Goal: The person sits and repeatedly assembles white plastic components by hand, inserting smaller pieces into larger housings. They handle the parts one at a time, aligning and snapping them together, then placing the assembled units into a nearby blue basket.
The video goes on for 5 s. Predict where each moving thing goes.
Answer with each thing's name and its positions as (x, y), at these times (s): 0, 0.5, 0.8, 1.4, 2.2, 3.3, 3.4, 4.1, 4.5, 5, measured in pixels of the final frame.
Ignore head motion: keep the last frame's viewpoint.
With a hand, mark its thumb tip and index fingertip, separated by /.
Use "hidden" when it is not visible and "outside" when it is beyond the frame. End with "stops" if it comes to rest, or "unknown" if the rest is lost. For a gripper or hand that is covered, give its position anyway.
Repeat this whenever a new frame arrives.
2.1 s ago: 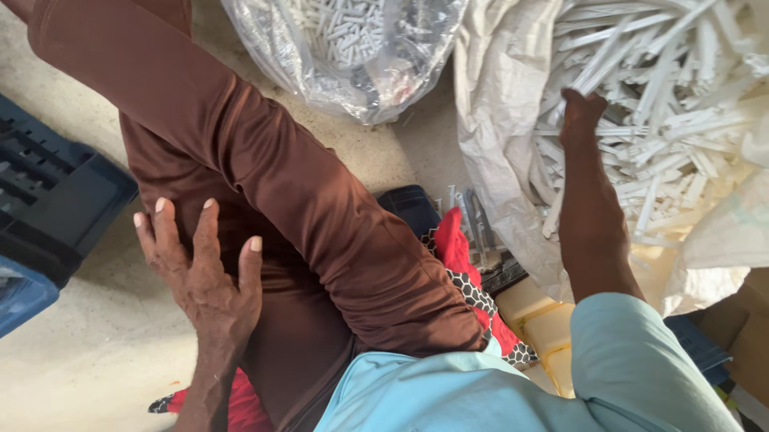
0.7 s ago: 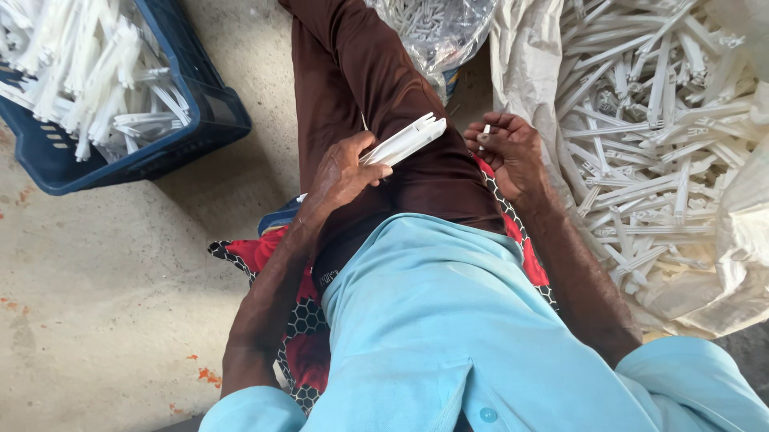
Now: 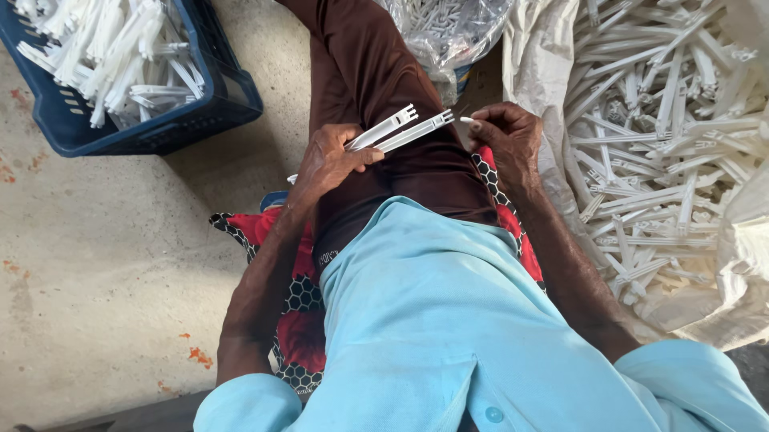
small white plastic screw: (469, 121) (454, 126) stops
right hand: (474, 120)/(476, 115) (462, 125)/(463, 119) (459, 130)/(461, 125) (459, 128)/(464, 128) (457, 130)/(463, 127) (455, 122)/(462, 140) (461, 126)/(464, 133) (459, 127)/(463, 127) (456, 130)/(462, 138) (461, 126)/(465, 131)

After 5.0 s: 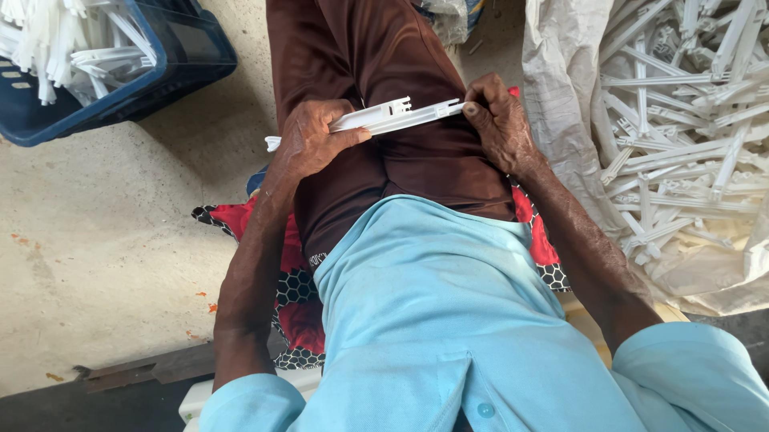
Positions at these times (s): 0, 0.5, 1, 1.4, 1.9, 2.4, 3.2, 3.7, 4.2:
right hand: (468, 103)/(472, 104) (464, 104)/(472, 104) (464, 101)/(471, 104) (456, 92)/(467, 107) (455, 89)/(468, 107) (455, 89)/(471, 109) (461, 102)/(476, 112) stops

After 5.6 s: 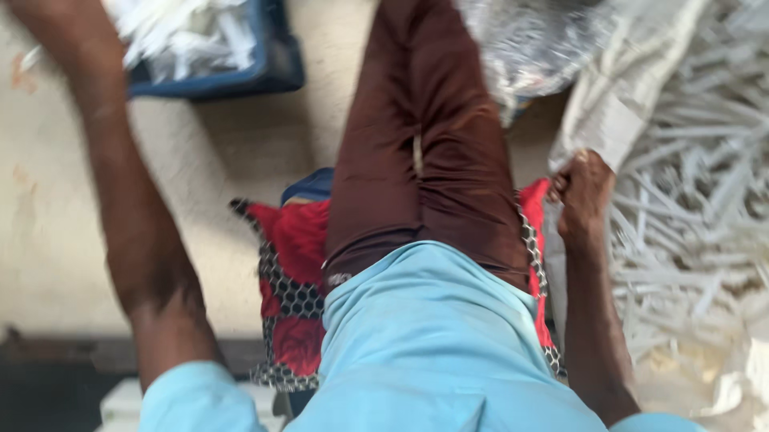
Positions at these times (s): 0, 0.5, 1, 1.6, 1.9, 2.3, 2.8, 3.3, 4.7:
bunch of white plastic lever arms: (34, 55) (415, 107) (386, 108) (447, 112) (461, 95) (481, 106) (477, 123) stops
small white plastic screw: hidden hidden hidden hidden hidden hidden (591, 113) (545, 126) (550, 133)
left hand: outside (418, 113)/(402, 112) (397, 110)/(379, 118) (449, 116)/(427, 110) (470, 106)/(452, 97) (482, 114)/(475, 101) (491, 130)/(479, 117) (489, 125)/(472, 137) (504, 129)/(481, 127)
right hand: (580, 155)/(571, 173) (557, 33)/(555, 37) (476, 52)/(483, 61) outside outside (513, 37)/(521, 37) (608, 118)/(612, 113) (556, 129)/(559, 121) (564, 125)/(554, 151)

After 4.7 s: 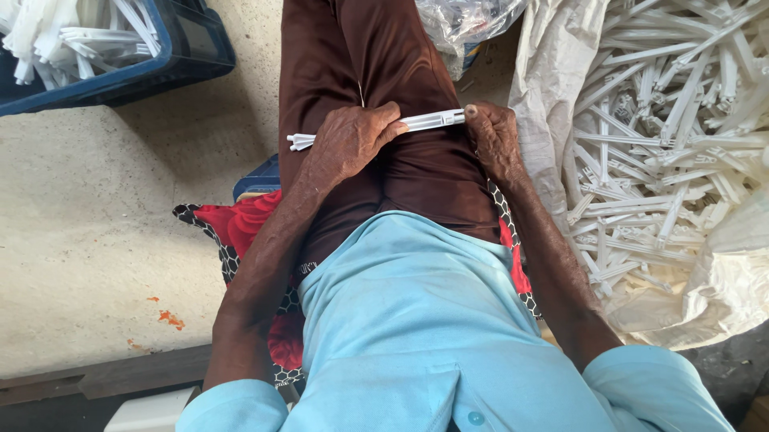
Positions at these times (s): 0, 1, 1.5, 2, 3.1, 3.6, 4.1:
right hand: (470, 106)/(470, 134) (467, 113)/(472, 124) (467, 116)/(473, 123) (472, 114)/(475, 123) (460, 100)/(465, 123) (458, 97)/(471, 119) (458, 100)/(463, 118)

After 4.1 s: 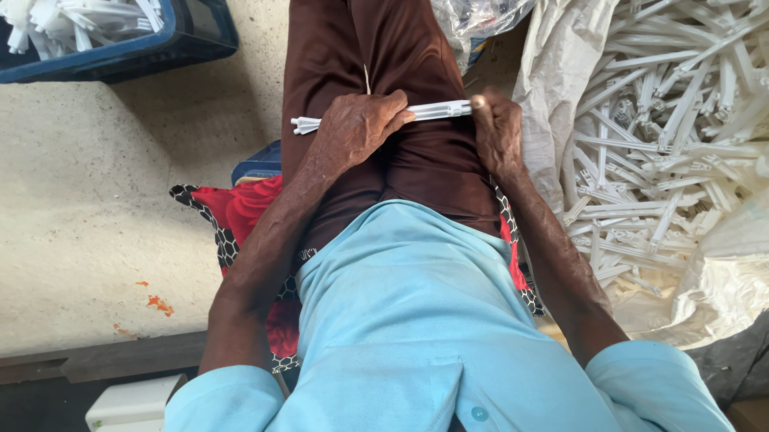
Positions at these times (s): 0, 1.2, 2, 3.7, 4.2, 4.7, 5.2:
bunch of white plastic lever arms: (382, 116) (379, 116) outside hidden hidden hidden hidden
bunch of white plastic lever arms: hidden hidden hidden hidden (653, 84) (612, 80) (406, 76)
single white plastic lever arm: hidden hidden hidden hidden hidden (646, 104) (485, 85)
left hand: (414, 117)/(389, 116) (413, 117)/(388, 118) outside (371, 52)/outside (374, 56)/(353, 0) (450, 55)/(438, 13) (420, 35)/(438, 31)
right hand: (468, 94)/(472, 113) (469, 89)/(474, 123) (535, 116)/(533, 135) (633, 46)/(655, 47) (632, 101)/(659, 92) (593, 110)/(592, 95) (451, 113)/(440, 99)

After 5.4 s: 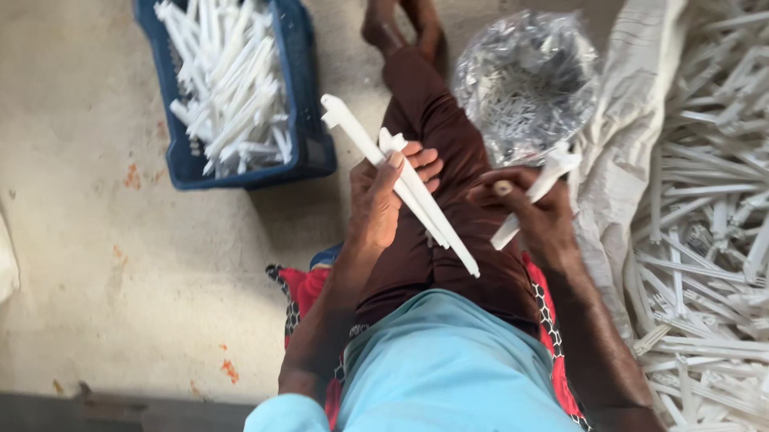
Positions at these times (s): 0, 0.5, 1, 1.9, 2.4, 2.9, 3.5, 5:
bunch of white plastic lever arms: (399, 182) (391, 188) (409, 223) (373, 206) (385, 200) (389, 194) (397, 200) (412, 216)
single white plastic lever arm: (536, 194) (502, 200) (452, 228) hidden hidden hidden hidden hidden
handful of small white plastic screws: hidden hidden hidden hidden hidden hidden (552, 128) (520, 200)
left hand: (395, 155)/(415, 146) (392, 163)/(411, 156) (395, 200)/(422, 176) (381, 210)/(375, 192) (390, 200)/(382, 186) (391, 197)/(385, 178) (400, 201)/(393, 188) (431, 218)/(412, 205)
right hand: (496, 186)/(482, 180) (473, 189)/(460, 190) (416, 255)/(408, 213) (514, 100)/(514, 98) (488, 124)/(484, 116) unknown

